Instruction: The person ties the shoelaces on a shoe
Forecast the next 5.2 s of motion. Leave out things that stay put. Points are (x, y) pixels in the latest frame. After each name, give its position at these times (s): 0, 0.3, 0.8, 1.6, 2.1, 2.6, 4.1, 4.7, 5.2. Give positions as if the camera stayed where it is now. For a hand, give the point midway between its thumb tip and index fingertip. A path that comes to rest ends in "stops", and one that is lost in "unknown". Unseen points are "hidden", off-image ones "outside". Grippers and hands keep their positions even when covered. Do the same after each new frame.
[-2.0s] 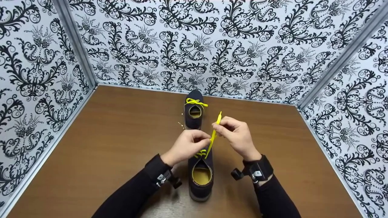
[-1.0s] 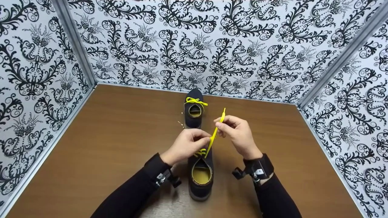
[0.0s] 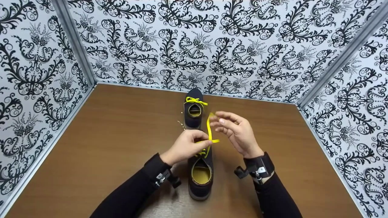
left hand: (212, 145) (210, 143) (209, 141) (208, 141) (206, 141) (206, 142) (208, 140) stops
right hand: (219, 119) (218, 123) (213, 137) (217, 141) (216, 146) (213, 145) (214, 138) (212, 145) (212, 148)

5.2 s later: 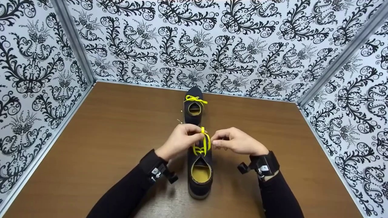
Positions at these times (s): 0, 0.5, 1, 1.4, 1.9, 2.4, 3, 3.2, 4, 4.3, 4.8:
left hand: (206, 137) (206, 137) (206, 137) (205, 137) (204, 137) (205, 138) (204, 138) (204, 138) (201, 134) (190, 141) (185, 149)
right hand: (212, 146) (211, 148) (209, 145) (208, 149) (205, 154) (202, 151) (205, 150) (207, 152) (215, 156) (224, 156) (216, 153)

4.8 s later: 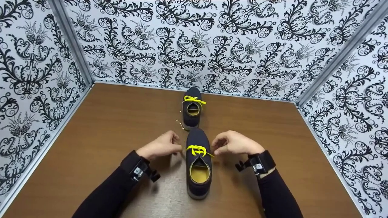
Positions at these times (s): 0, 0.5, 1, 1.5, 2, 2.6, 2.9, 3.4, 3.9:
left hand: (183, 150) (192, 154) (186, 161) (190, 164) (190, 160) (185, 161) (184, 162) (182, 161) (180, 160)
right hand: (214, 153) (208, 156) (220, 157) (208, 159) (212, 159) (218, 159) (215, 159) (218, 161) (219, 161)

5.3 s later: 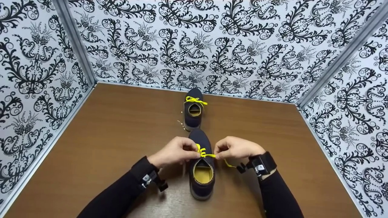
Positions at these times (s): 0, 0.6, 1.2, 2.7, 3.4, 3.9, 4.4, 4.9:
yellow shoelace: (202, 154) (202, 153) (200, 153) (200, 153) (198, 150) (198, 150) (196, 151) (194, 150)
left hand: (200, 157) (198, 148) (193, 144) (195, 149) stops
right hand: (217, 160) (217, 160) (217, 159) (221, 161) (205, 138) (205, 146) (202, 154) (198, 158)

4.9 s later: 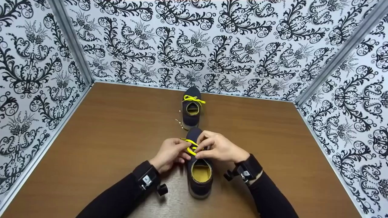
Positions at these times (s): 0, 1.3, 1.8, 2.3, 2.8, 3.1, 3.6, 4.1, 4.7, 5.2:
left hand: (193, 147) (183, 145) (185, 148) (183, 157) (184, 162) (185, 163) (188, 165) (189, 165) (191, 168) (192, 167)

